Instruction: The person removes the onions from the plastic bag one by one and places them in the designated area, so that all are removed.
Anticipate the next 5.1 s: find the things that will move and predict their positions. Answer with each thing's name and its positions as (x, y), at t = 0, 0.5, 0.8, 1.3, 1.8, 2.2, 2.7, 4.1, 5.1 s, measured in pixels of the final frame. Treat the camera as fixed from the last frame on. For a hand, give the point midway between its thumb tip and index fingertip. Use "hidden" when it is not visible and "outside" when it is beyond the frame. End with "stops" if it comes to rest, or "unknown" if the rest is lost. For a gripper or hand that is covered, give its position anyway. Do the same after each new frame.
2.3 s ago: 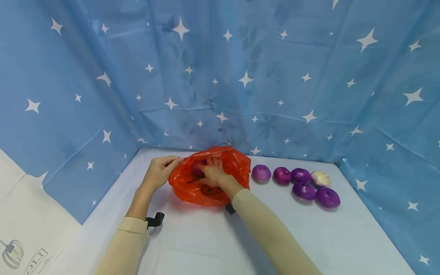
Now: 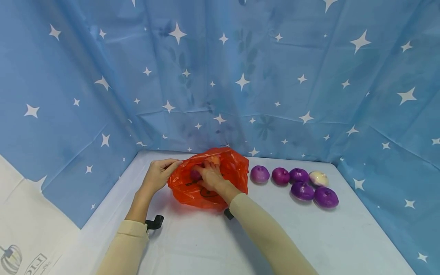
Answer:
purple onion: (197, 173) (197, 173) (199, 174) (202, 175) (208, 174) (211, 173) (212, 174) (228, 162) (249, 155)
right hand: (197, 177) (197, 176) (198, 177) (202, 177) (208, 176) (212, 176) (212, 175) (230, 163) (251, 157)

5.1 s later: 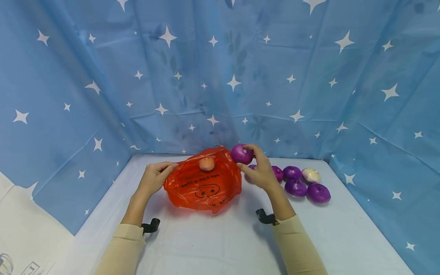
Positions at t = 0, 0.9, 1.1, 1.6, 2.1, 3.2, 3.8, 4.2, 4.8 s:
purple onion: (242, 154) (252, 160) (255, 163) (257, 166) (260, 168) (271, 178) (273, 182) stops
right hand: (244, 156) (253, 160) (255, 162) (257, 167) (260, 168) (270, 178) (273, 182) (274, 184) (275, 185)

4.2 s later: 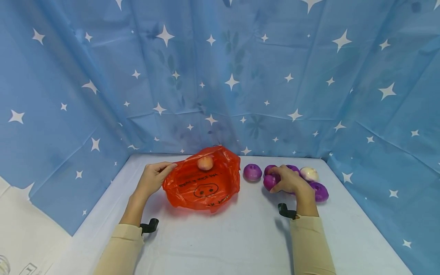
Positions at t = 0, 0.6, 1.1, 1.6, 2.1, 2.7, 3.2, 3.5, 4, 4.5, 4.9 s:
right hand: (273, 183) (273, 184) (273, 184) (274, 183) (275, 183) (274, 179) (263, 169) (247, 167) (220, 177) (205, 181) (202, 179)

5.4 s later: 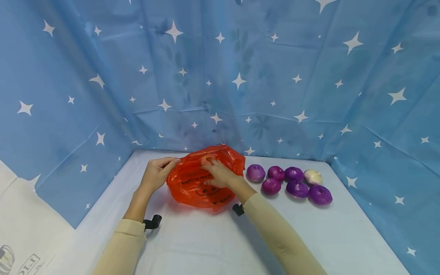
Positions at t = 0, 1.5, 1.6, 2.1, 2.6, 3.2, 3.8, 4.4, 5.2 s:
small white onion: (208, 160) (208, 160) (208, 160) (207, 162) (207, 163) (207, 163) (207, 164) (205, 166) (205, 172)

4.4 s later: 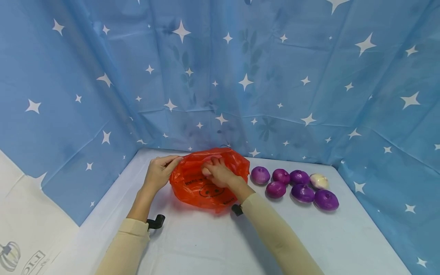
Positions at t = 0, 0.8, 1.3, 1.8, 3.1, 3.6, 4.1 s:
small white onion: (209, 167) (210, 173) (213, 175) (218, 168) (257, 182) (255, 188) hidden
right hand: (207, 173) (208, 180) (212, 182) (217, 175) (257, 185) (256, 191) unknown

